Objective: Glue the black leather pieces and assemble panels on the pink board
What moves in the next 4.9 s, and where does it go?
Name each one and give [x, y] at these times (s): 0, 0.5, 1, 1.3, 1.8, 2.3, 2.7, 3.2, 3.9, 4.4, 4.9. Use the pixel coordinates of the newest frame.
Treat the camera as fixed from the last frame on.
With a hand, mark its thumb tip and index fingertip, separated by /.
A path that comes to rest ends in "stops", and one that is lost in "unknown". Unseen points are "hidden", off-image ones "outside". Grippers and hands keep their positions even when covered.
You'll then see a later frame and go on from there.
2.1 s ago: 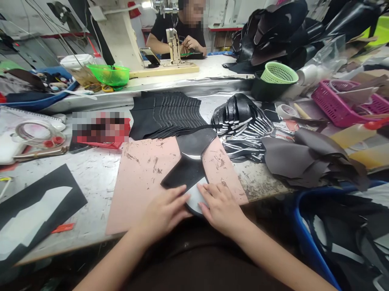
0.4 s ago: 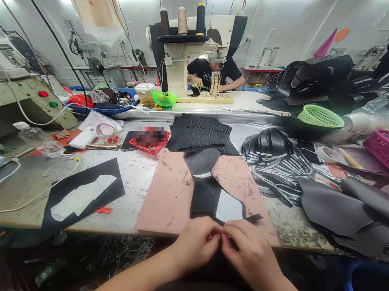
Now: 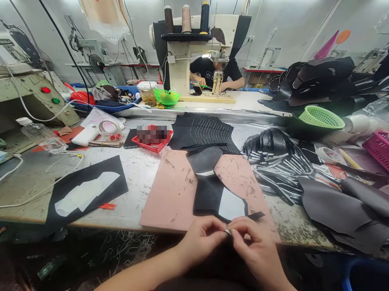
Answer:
narrow black edging strip: [229, 234] [233, 240] [225, 244] [225, 248] [224, 249] [226, 247] [227, 249] [232, 236] [232, 223] [203, 216] [201, 215]
left hand: [230, 235]/[227, 237] [231, 238]/[226, 237] [229, 242]/[222, 242] [225, 243]/[228, 249] [224, 245]/[228, 249] [227, 241]/[227, 248] [224, 247]/[229, 253] [210, 218]/[206, 219] [212, 241]/[216, 237] [194, 230]/[200, 229] [193, 229]/[199, 229]
right hand: [232, 228]/[231, 237] [244, 238]/[238, 233] [232, 242]/[228, 244] [230, 240]/[230, 247] [230, 240]/[226, 245] [231, 241]/[228, 245] [235, 243]/[228, 248] [272, 233]/[273, 252] [236, 222]/[236, 224] [206, 209]/[207, 213] [206, 209]/[206, 214]

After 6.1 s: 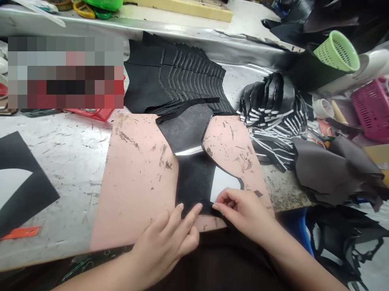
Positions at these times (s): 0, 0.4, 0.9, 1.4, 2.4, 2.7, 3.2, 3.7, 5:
black leather shoe panel: [194, 163] [194, 163] [194, 163] [194, 163] [194, 163] [196, 164] [207, 193] [196, 236] [202, 206]
narrow black edging strip: [208, 210] [211, 208] [228, 211] [226, 207] [226, 213] [215, 214] hidden hidden hidden
white reinforcement patch: [11, 184] [11, 184] [11, 184] [11, 184] [11, 184] [11, 184] [11, 184] [11, 184] [98, 202]
left hand: [183, 237]/[191, 228] [197, 236]/[202, 224] [208, 229]/[218, 211] [215, 224]/[227, 206] [213, 226]/[212, 211] [201, 181]/[191, 155] [198, 227]/[202, 209] [20, 251]/[22, 232] [22, 261]/[36, 251]
right hand: [215, 203]/[218, 210] [217, 205]/[220, 211] [239, 211]/[246, 222] [238, 208]/[244, 215] [245, 202]/[235, 200] [213, 182]/[207, 163] [216, 228]/[202, 225] [197, 284]/[183, 264] [52, 246]/[65, 250]

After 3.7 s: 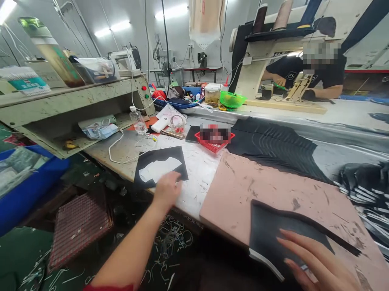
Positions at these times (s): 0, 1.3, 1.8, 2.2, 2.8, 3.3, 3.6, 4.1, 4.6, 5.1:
black leather shoe panel: [281, 247] [290, 227] stops
white reinforcement patch: [169, 166] [205, 185] [277, 237] [287, 230] [293, 227] [289, 226] [288, 226] [286, 222] [287, 224] [290, 228]
left hand: [180, 184]/[181, 177] [205, 181]/[204, 182] [287, 219]/[275, 210] [294, 212]/[292, 207] [319, 227]/[327, 236] [310, 227]/[318, 233] [308, 225]/[315, 232] [306, 227]/[315, 231] [308, 229]/[316, 232] [305, 228]/[313, 234]
right hand: [288, 263]/[275, 243] [226, 179]/[227, 183] [321, 243]/[312, 238] [338, 238]/[331, 237] [344, 231]/[336, 222] [333, 227]/[331, 226] [331, 227]/[330, 224] [336, 225]/[334, 225] [335, 228]/[333, 227] [337, 231]/[328, 221]

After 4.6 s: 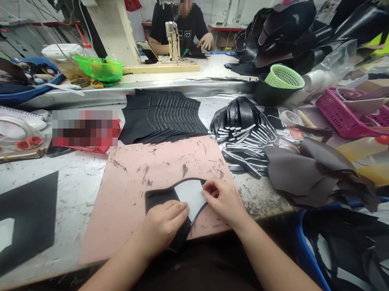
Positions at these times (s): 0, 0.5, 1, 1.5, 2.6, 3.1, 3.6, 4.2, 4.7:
black leather shoe panel: [175, 213] [175, 213] [175, 213] [175, 213] [168, 220] [164, 217] [198, 209] [230, 221] [216, 275]
white reinforcement patch: [191, 196] [193, 198] [193, 198] [193, 197] [182, 194] [184, 191] [226, 197] hidden hidden
left hand: [184, 213]/[191, 210] [183, 213]/[191, 211] [183, 210]/[189, 214] [186, 217]/[188, 218] [159, 248]/[170, 235] [153, 211]/[147, 191] [196, 211]/[185, 198] [194, 242]/[200, 256] [176, 268]/[188, 274]
right hand: [205, 191]/[203, 191] [207, 192]/[201, 187] [207, 193]/[200, 183] [205, 194]/[198, 185] [175, 217]/[170, 194] [170, 224]/[168, 190] [176, 247]/[188, 200] [249, 241]/[229, 226] [235, 273]/[216, 266]

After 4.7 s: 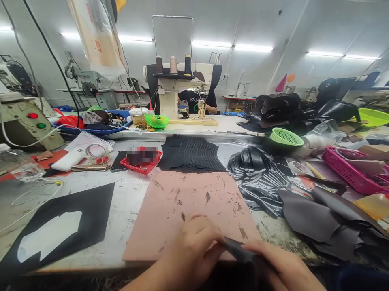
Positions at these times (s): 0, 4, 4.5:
black leather shoe panel: [244, 259] [353, 221] hidden
second black leather shoe panel: hidden outside [204, 212]
left hand: [217, 242]/[225, 247] [172, 207]/[169, 206] [104, 239]/[107, 234]
right hand: [258, 253]/[244, 249] outside [193, 236]/[191, 213]

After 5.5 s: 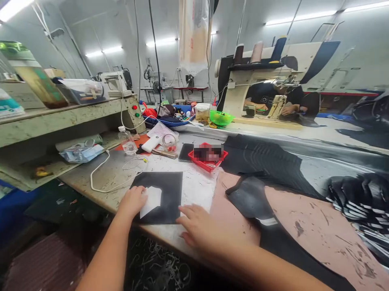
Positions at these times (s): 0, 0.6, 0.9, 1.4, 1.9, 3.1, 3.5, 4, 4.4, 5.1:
white reinforcement patch: [152, 200] [149, 202] [151, 204] [154, 200] [244, 259] hidden outside [374, 284] outside outside
left hand: [144, 195]/[145, 191] [146, 197]/[144, 194] [143, 191]/[144, 190] [138, 188]/[145, 192] [216, 225]/[216, 217] [329, 282]/[307, 252] outside [317, 269]/[315, 258] [320, 264]/[320, 261] [334, 267]/[319, 257]
right hand: [182, 233]/[177, 223] [151, 201]/[153, 188] [151, 197]/[151, 190] [165, 193]/[162, 191] [249, 236]/[247, 231] unknown

